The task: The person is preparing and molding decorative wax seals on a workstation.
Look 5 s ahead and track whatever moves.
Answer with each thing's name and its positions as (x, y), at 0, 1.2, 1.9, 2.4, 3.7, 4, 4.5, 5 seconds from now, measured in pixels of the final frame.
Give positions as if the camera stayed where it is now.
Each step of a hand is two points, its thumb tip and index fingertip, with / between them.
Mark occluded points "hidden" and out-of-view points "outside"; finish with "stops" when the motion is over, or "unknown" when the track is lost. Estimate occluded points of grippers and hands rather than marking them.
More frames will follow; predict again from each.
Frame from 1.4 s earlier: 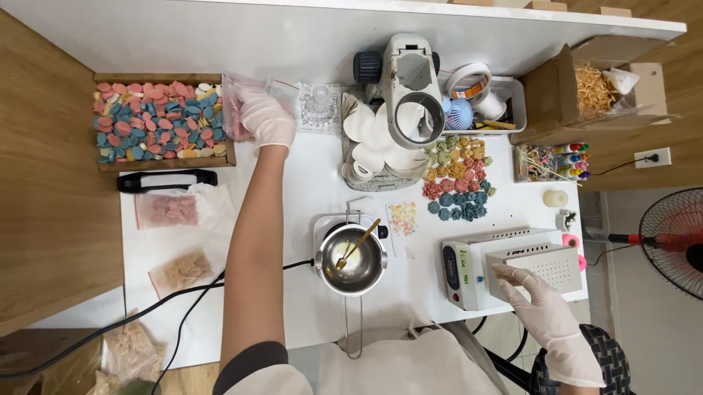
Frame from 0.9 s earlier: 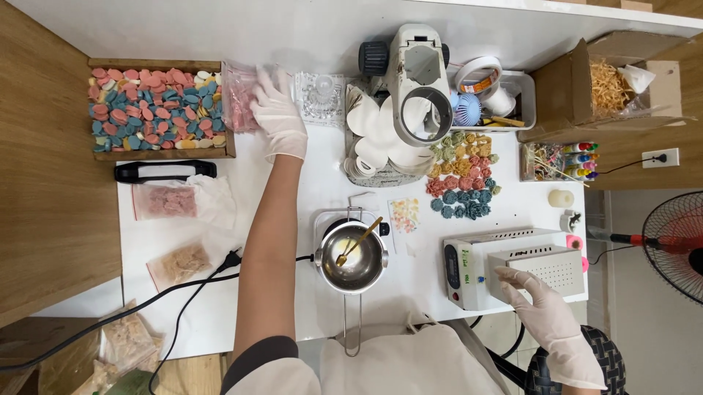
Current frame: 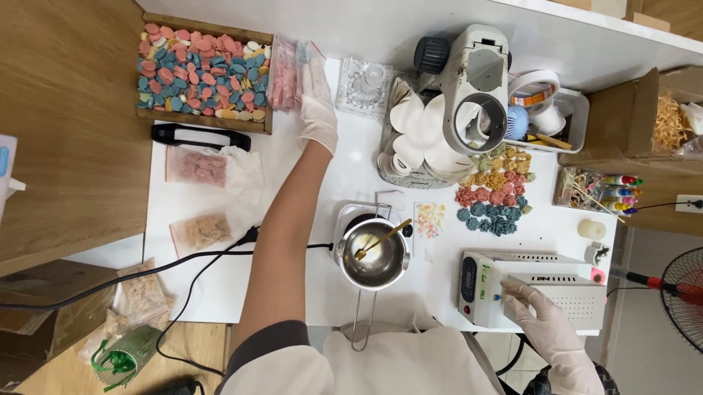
zip bag of dusty pink wax pieces: (197, 167) (179, 165) (325, 68) (334, 72) (318, 77) stops
zip bag of tan wax pieces: (201, 233) (201, 233) (201, 233) (201, 233) (198, 193) (198, 329) (150, 275) (167, 255)
left hand: (322, 100)/(324, 71) (194, 170)/(187, 179) (338, 86)/(334, 63) (330, 99)/(332, 76) (228, 199)/(191, 191) (212, 313)/(181, 321) (171, 265)/(165, 271) (142, 258)/(111, 259)
right hand: (511, 304)/(507, 288) (496, 294)/(492, 279) (518, 317)/(518, 302) (527, 321)/(524, 304) (494, 277)/(489, 264) (490, 277)/(484, 262) (481, 290)/(475, 272) (475, 304)/(470, 287)

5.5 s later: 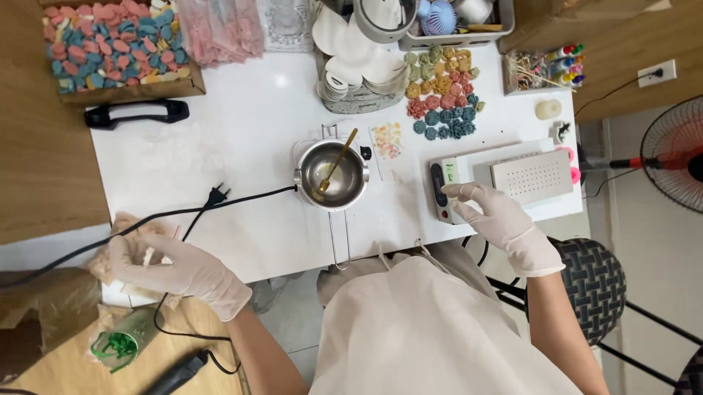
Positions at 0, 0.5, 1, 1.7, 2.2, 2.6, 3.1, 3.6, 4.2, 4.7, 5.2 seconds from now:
zip bag of beige wax pieces: (110, 318) (110, 318) (110, 318) (110, 318) (110, 318) (110, 318) (110, 318) (110, 318) (102, 335) (105, 297) (266, 210)
glass jar with green pieces: (124, 339) (124, 339) (124, 339) (124, 339) (124, 339) (124, 339) (133, 325) (155, 333) (125, 369) stops
open brown cardboard box: (44, 318) (44, 318) (44, 318) outside outside outside outside stops
left hand: (145, 236)/(123, 234) (327, 222)/(308, 212) (296, 300)/(274, 298) (62, 273)/outside (46, 281)/outside (80, 259)/(1, 239) (147, 312)/(48, 368) (159, 329)/(125, 369) (128, 332)/(88, 336) (115, 302)/(83, 315) (240, 210)/(261, 202)
right hand: (456, 204)/(449, 191) (457, 219)/(443, 207) (434, 209)/(416, 207) (365, 197)/(357, 185) (338, 209)/(332, 194) (328, 217)/(322, 204) (340, 209)/(329, 196) (343, 211)/(330, 201) (341, 209)/(329, 199) (330, 233)/(316, 222) (271, 248)/(246, 208)

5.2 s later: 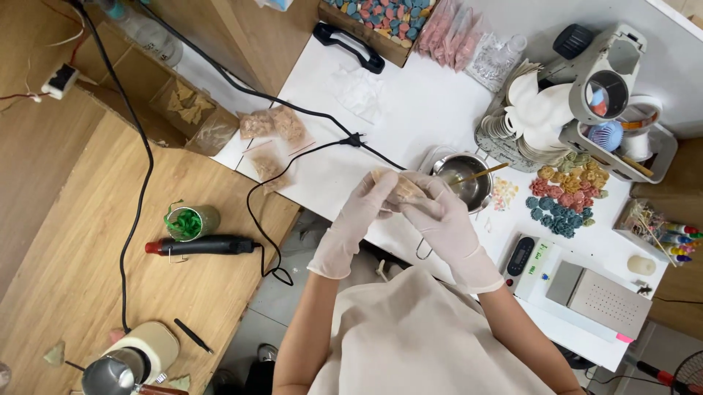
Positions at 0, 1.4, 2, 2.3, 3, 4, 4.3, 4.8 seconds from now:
zip bag of beige wax pieces: (400, 190) (525, 230) (384, 184) (424, 190) stops
white tissue: (360, 95) (360, 95) (360, 95) (360, 95) (440, 105) (494, 209) (497, 212) (501, 214)
left hand: (392, 175)/(399, 181) (520, 209)/(528, 178) (360, 201)/(345, 188) (402, 168)/(396, 145) (439, 116)/(436, 112) (481, 174)/(491, 180) (473, 188)/(482, 195) (493, 208)/(485, 191)
right hand: (399, 219)/(402, 178) (526, 247)/(519, 241) (535, 237)/(523, 219) (544, 242)/(536, 224) (536, 217)/(557, 188) (547, 213)/(548, 204) (552, 217)/(559, 215) (573, 207)/(565, 218)

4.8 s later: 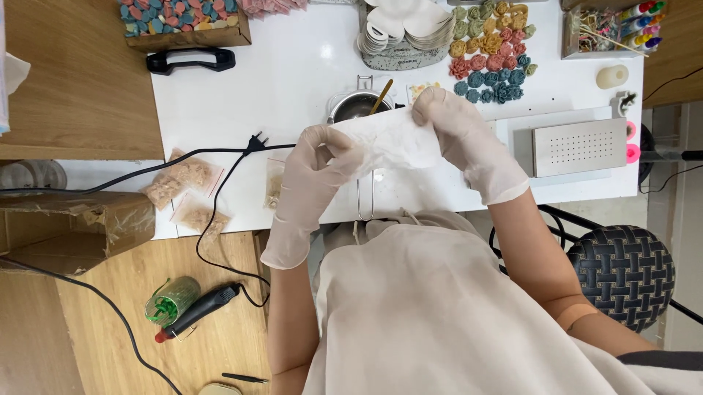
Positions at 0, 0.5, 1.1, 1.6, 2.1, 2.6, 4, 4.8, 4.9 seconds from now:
white tissue: (388, 143) (420, 150) (398, 120) (374, 109) (368, 113) (367, 114) (403, 163) (399, 170) (401, 174)
left hand: (357, 155)/(346, 141) (347, 166)/(313, 103) (371, 132)/(374, 126) (341, 117)/(343, 110) (336, 117)/(334, 109) (336, 123)/(334, 113) (359, 153)/(366, 148) (377, 186)/(379, 152) (373, 191)/(380, 156)
right hand: (428, 101)/(427, 117) (442, 146)/(443, 104) (400, 136)/(389, 93) (409, 116)/(408, 87) (415, 126)/(413, 96) (408, 117)/(412, 106) (420, 151)/(410, 148) (417, 182)/(415, 156) (421, 182)/(418, 155)

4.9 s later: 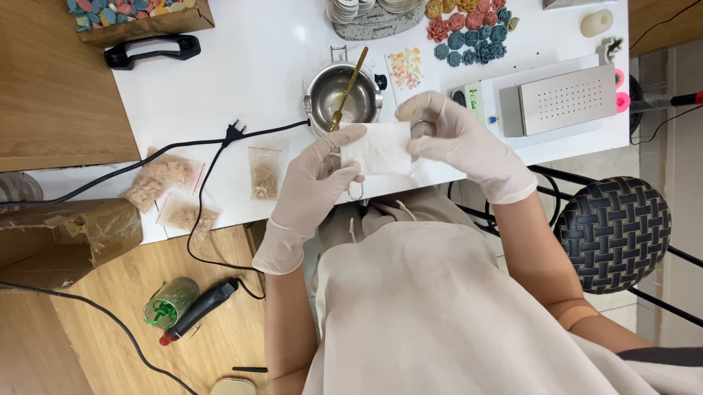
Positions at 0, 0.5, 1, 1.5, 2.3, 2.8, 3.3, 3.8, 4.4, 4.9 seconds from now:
white tissue: (377, 148) (382, 124) (380, 166) (381, 152) (405, 165) (401, 179) (393, 188) (397, 122) (392, 115) (406, 95)
left hand: (354, 171)/(358, 133) (327, 156)/(335, 130) (364, 167)/(360, 127) (374, 148)/(375, 122) (393, 174)/(386, 134) (387, 175)/(384, 169) (402, 199)/(396, 168) (369, 179)/(344, 143) (357, 172)/(334, 146) (273, 176)/(261, 168)
right hand: (403, 156)/(398, 127) (413, 137)/(408, 136) (409, 176)/(398, 171) (396, 175)/(388, 156) (406, 149)/(424, 99) (407, 181)/(404, 169) (400, 193)/(392, 195) (398, 128)/(397, 112) (393, 120)/(391, 105) (410, 104)/(417, 85)

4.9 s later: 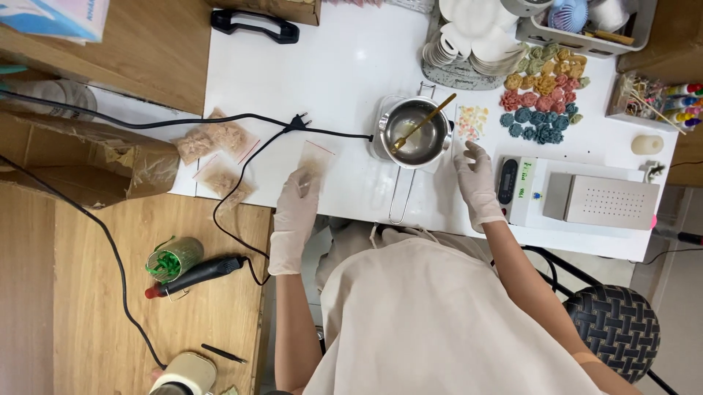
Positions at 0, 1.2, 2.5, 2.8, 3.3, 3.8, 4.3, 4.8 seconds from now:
zip bag of tan wax pieces: (231, 137) (231, 137) (231, 137) (231, 137) (231, 137) (231, 137) (226, 128) (204, 62)
zip bag of beige wax pieces: (312, 165) (243, 120) (232, 14) (230, 9) (221, 10) (215, 12) stops
left hand: (316, 180)/(306, 168) (242, 127)/(252, 127) (232, 39)/(224, 37) (238, 29)/(222, 38) (232, 27)/(231, 46) (211, 88)/(237, 106) (212, 133)/(211, 102) (217, 61)/(193, 70)
right hand: (456, 158)/(468, 143) (487, 108)/(500, 95) (513, 128)/(522, 111) (509, 132)/(521, 114) (510, 134)/(518, 118) (498, 127)/(503, 110) (392, 121)/(384, 97) (413, 127)/(406, 109)

